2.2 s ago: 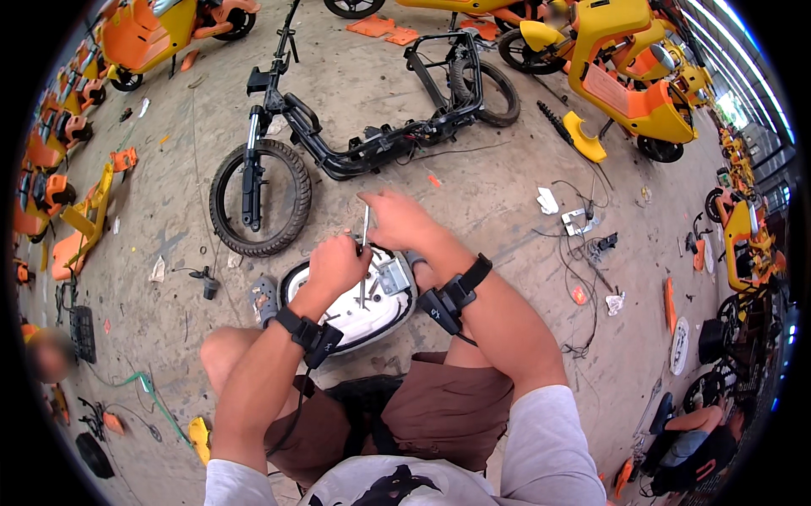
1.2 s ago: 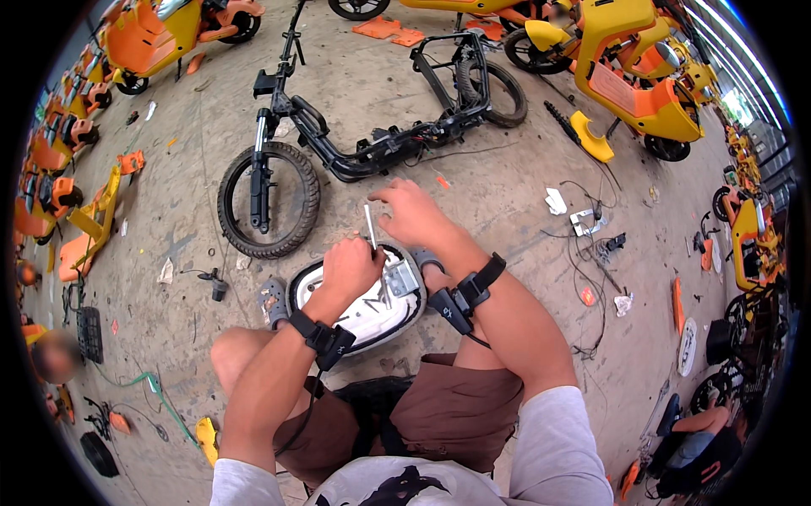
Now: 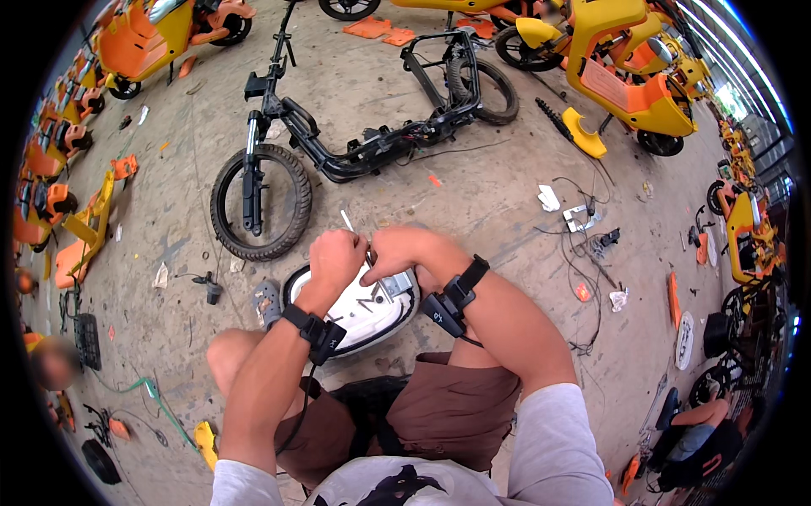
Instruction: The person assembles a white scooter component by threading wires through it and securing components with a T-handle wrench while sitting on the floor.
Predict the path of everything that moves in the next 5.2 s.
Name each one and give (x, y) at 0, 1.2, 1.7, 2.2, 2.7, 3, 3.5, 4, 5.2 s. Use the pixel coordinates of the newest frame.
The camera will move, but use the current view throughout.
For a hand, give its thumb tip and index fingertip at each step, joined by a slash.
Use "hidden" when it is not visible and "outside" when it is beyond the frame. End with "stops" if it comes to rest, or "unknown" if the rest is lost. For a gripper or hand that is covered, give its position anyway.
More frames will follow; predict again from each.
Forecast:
metal T-handle wrench: (366, 256) (370, 242) (367, 239) (370, 238) (364, 240) (361, 239) (364, 242) (367, 240) (379, 231)
left hand: (369, 239)/(354, 250) (381, 256)/(366, 251) (368, 249)/(352, 255) (379, 260)/(371, 255) (368, 248)/(357, 241) (370, 248)/(354, 255) (364, 243)/(357, 235) (370, 247)/(360, 258) (388, 277)/(396, 253)
right hand: (375, 282)/(381, 268) (378, 247)/(368, 241) (370, 230)/(373, 213) (377, 241)/(369, 236) (377, 233)/(369, 230) (370, 229)/(373, 226) (383, 241)/(370, 236) (375, 239)/(374, 226) (383, 235)/(361, 211)

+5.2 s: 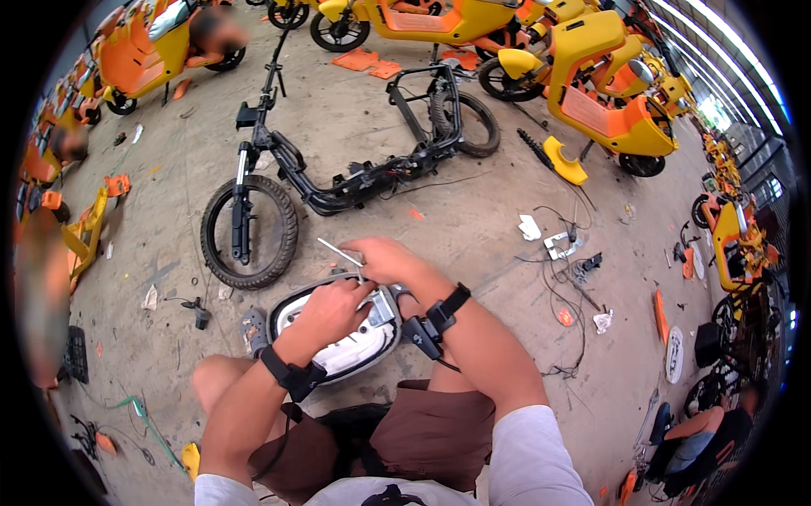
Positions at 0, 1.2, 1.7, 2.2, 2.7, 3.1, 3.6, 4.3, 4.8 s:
metal T-handle wrench: (359, 264) (345, 249) stops
left hand: (367, 308)/(375, 286) (326, 340)/(358, 320) (312, 323)/(313, 296) (312, 316)/(299, 290) (316, 315)/(303, 294) (238, 305)/(224, 277) (238, 335)/(209, 330) (240, 332)/(214, 329) (245, 338)/(213, 330)
right hand: (363, 268)/(341, 245) (359, 259)/(359, 252) (351, 223)/(359, 225) (345, 214)/(365, 272) (347, 216)/(366, 274) (305, 336)/(271, 325) (297, 325)/(261, 340) (297, 327)/(264, 336) (293, 333)/(265, 335)

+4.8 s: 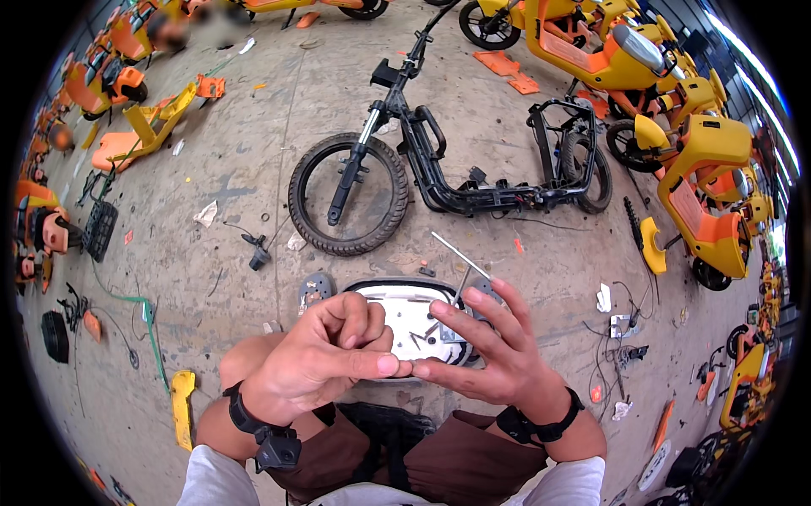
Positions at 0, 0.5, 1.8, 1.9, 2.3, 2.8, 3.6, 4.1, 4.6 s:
metal T-handle wrench: (469, 267) (469, 267) (469, 267) (469, 267) (473, 266) (489, 265) (454, 292) stops
left hand: (392, 367)/(342, 340) (394, 363)/(343, 344) (403, 337)/(359, 331) (401, 325)/(366, 317) (409, 324)/(405, 315) (412, 331)/(406, 327) (427, 338)/(420, 331) (427, 342)/(419, 336) (431, 357)/(423, 350)
right hand: (435, 366)/(411, 365) (434, 367)/(412, 357) (425, 337)/(425, 329) (432, 322)/(436, 314) (464, 269)/(466, 261) (491, 276)/(491, 269) (463, 301)/(459, 292) (468, 298)/(461, 290) (461, 304)/(446, 298)

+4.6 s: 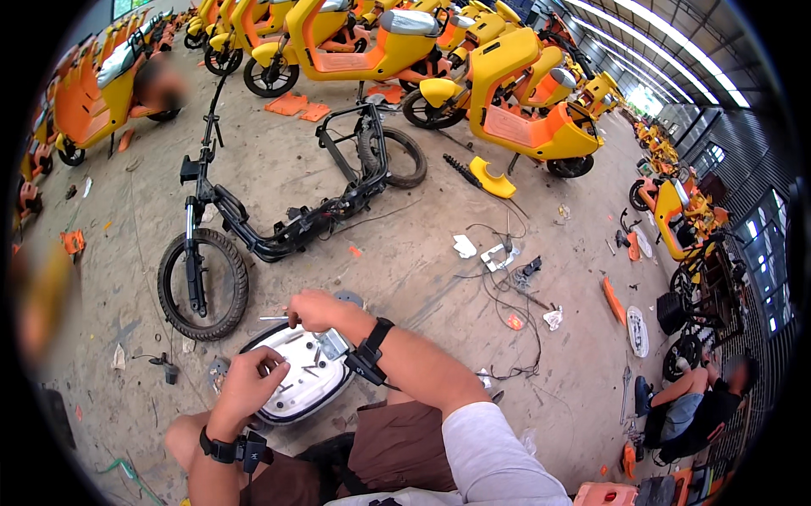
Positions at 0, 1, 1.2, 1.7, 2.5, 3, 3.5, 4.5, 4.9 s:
metal T-handle wrench: (294, 319) (288, 275) (288, 273) (297, 277) (296, 278) (292, 288) (300, 313) (308, 303) (296, 305)
left hand: (285, 370)/(279, 368) (315, 363)/(314, 361) (320, 355)/(317, 348) (324, 345)/(322, 341) (326, 350)/(320, 342) (318, 349)/(309, 344) (292, 346)/(289, 338) (281, 326)/(285, 323) (282, 319)/(286, 313)
right hand: (306, 323)/(294, 325) (288, 282)/(283, 285) (289, 282)/(283, 283) (296, 286)/(291, 284) (296, 286)/(290, 283) (294, 294)/(289, 292) (296, 312)/(288, 291) (305, 297)/(300, 287) (303, 304)/(297, 293)

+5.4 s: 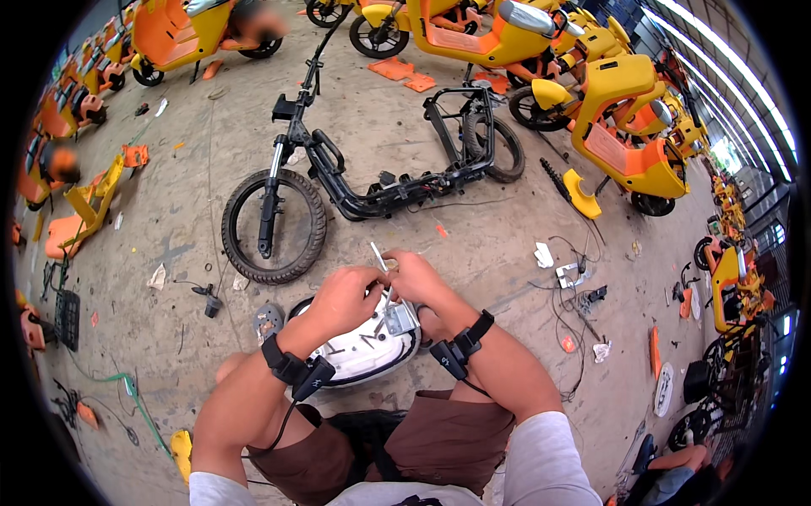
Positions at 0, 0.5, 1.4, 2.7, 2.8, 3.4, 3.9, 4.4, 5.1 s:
metal T-handle wrench: (387, 275) (385, 283) (376, 291) (389, 296) (391, 299) (396, 282) (399, 278) (399, 288) (400, 280)
left hand: (380, 288)/(384, 282) (393, 307)/(400, 303) (363, 316)/(369, 310) (386, 294)/(381, 293) (390, 301)/(385, 299) (394, 280)/(385, 273) (390, 287)/(390, 283) (386, 301)/(386, 299) (392, 291)/(390, 284)
right hand: (388, 274)/(383, 261) (385, 280)/(383, 269) (386, 284)/(389, 276) (413, 295)/(418, 288) (407, 313)/(417, 306) (409, 296)/(414, 293) (414, 288)/(418, 276) (409, 292)/(415, 285) (408, 292)/(412, 283)

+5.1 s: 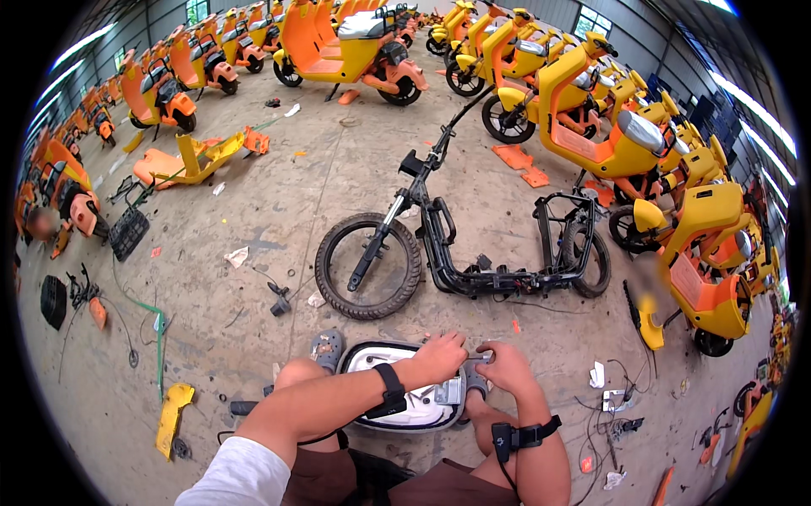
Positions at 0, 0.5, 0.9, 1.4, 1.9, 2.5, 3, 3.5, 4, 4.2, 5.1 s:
left hand: (458, 364)/(458, 357) (462, 366)/(472, 357) (459, 368)/(464, 363) (455, 358)/(460, 356) (450, 351)/(467, 342) (455, 358)/(457, 357) (455, 382)/(454, 366) (453, 357)/(465, 350) (457, 361)/(457, 349) (454, 363)/(459, 350) (452, 371)/(447, 357)
right hand: (472, 369)/(478, 363) (481, 364)/(485, 356) (470, 381)/(470, 374) (472, 368)/(473, 366) (472, 365)/(469, 360) (471, 355)/(477, 351) (463, 366)/(470, 365) (467, 372)/(472, 367) (466, 365)/(459, 361) (466, 364)/(460, 359) (469, 369)/(471, 366)

